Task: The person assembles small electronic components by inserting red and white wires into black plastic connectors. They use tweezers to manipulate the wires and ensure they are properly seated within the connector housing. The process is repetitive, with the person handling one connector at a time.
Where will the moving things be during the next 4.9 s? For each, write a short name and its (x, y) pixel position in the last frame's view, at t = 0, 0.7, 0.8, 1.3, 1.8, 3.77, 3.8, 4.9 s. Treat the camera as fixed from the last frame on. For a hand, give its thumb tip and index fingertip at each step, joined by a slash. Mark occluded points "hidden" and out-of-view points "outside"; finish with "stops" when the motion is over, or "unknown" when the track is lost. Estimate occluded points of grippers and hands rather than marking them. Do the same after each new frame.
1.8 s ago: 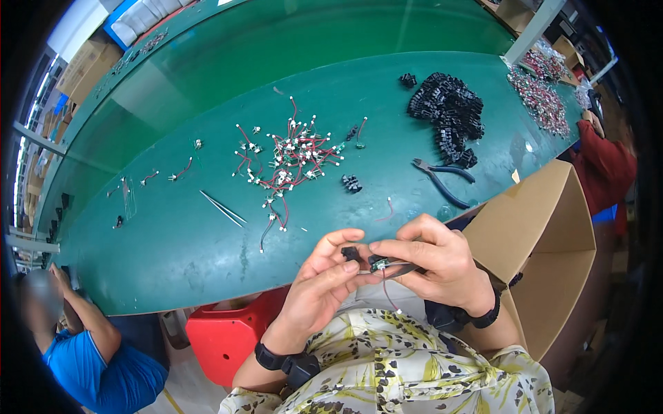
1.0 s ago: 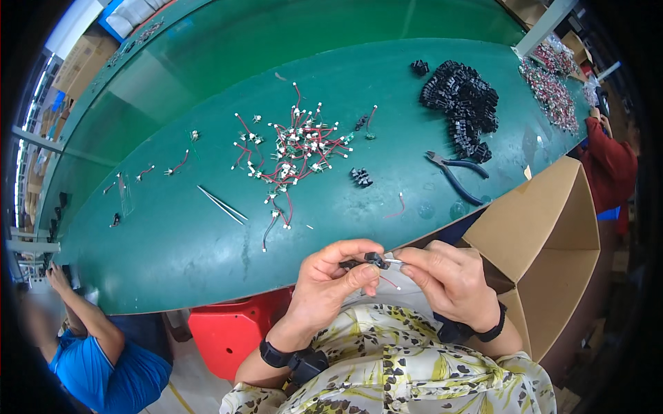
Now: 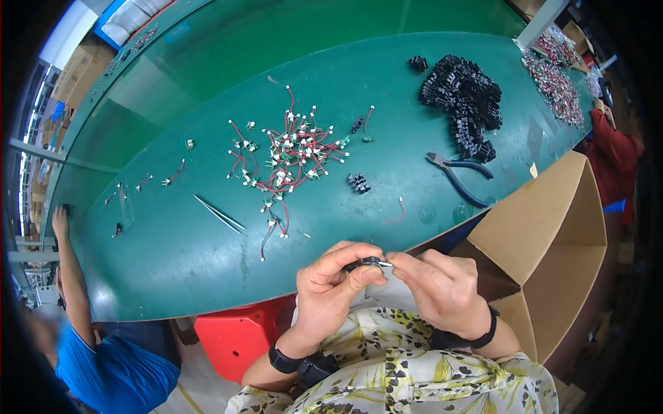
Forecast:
metal tweezers: (390, 265) (388, 259) (384, 256) (288, 223) (351, 196) (385, 294) (385, 294) (393, 298)
black plastic connector: (370, 262) (163, 239) (142, 230) (127, 213) stops
small circuit board with red wire: (377, 265) (171, 236) (146, 223) (134, 208) stops
black plastic connector: (350, 267) (309, 276) (304, 277) (278, 282) (283, 260) (349, 273) (348, 273) (355, 286)
small circuit board with red wire: (271, 225) (271, 225) (271, 225) (271, 229) (313, 217) (362, 266) (362, 265) (364, 289)
left hand: (375, 272)/(376, 251) (162, 256)/(132, 243) (147, 263)/(118, 253) (287, 282)/(297, 253) (286, 263)/(299, 235) (354, 286)/(350, 253) (354, 286)/(349, 252) (359, 304)/(356, 266)
right hand: (406, 272)/(397, 255) (386, 270)/(383, 251) (378, 269)/(376, 249) (285, 228)/(277, 215) (326, 213)/(322, 202) (385, 275)/(374, 264) (385, 275)/(374, 263) (376, 291)/(366, 273)

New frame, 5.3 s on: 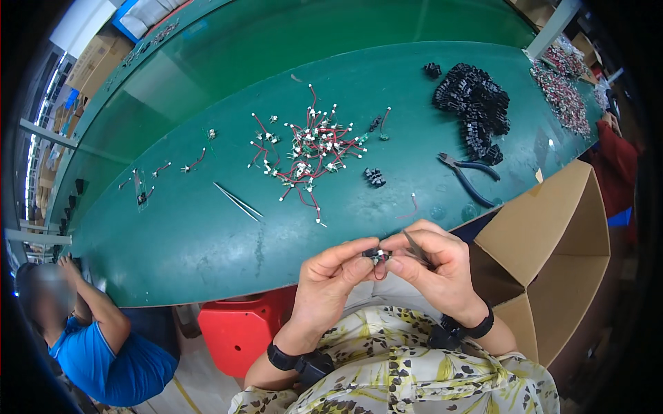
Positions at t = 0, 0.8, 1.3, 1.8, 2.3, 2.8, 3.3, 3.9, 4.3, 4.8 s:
metal tweezers: (417, 250) (389, 260) (382, 252) (413, 241) (388, 182) (389, 218) (388, 262) (357, 167) (378, 160) (393, 186)
black plastic connector: (373, 255) (364, 251) (364, 249) (294, 242) (130, 245) stops
small circuit board with red wire: (381, 256) (374, 258) (372, 254) (310, 246) (131, 254) stops
black plastic connector pair: (374, 178) (374, 178) (374, 178) (374, 178) (374, 178) (381, 243) (355, 262) (339, 237) (336, 227) (328, 202)
small circuit board with red wire: hidden hidden hidden hidden hidden hidden hidden (334, 172) (344, 170) (352, 200)
left hand: (366, 264)/(371, 239) (363, 261)/(366, 237) (366, 262)/(370, 238) (287, 248)/(286, 231) (310, 251)/(292, 214) (367, 252)/(377, 223) (353, 271)/(357, 236) (340, 254)/(343, 223) (342, 241)/(336, 213) (342, 215)/(324, 188)
right hand: (386, 265)/(386, 243) (391, 265)/(389, 247) (393, 261)/(390, 244) (410, 251)/(408, 235) (380, 198)/(376, 160) (383, 263)/(373, 222) (369, 280)/(351, 243) (349, 172)/(349, 161) (356, 174)/(358, 164) (363, 206)/(363, 193)

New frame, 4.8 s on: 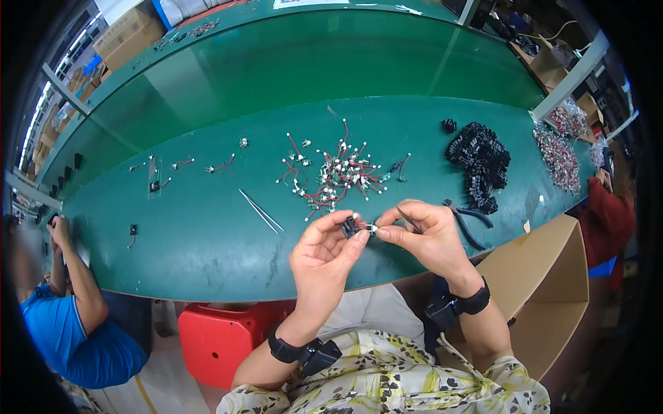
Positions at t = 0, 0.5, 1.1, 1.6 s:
metal tweezers: (408, 220) (392, 235) (405, 261) (434, 304)
black plastic connector pair: (351, 227) (345, 223) (358, 250) (375, 276)
small circuit board with red wire: (371, 228) (363, 228) (379, 259) (399, 282)
left hand: (362, 239)/(349, 213) (356, 235)/(344, 208) (366, 265)/(357, 233) (373, 288)/(378, 260)
right hand: (381, 234)/(381, 223) (378, 241)/(374, 229) (387, 267)/(387, 254) (410, 291)/(409, 278)

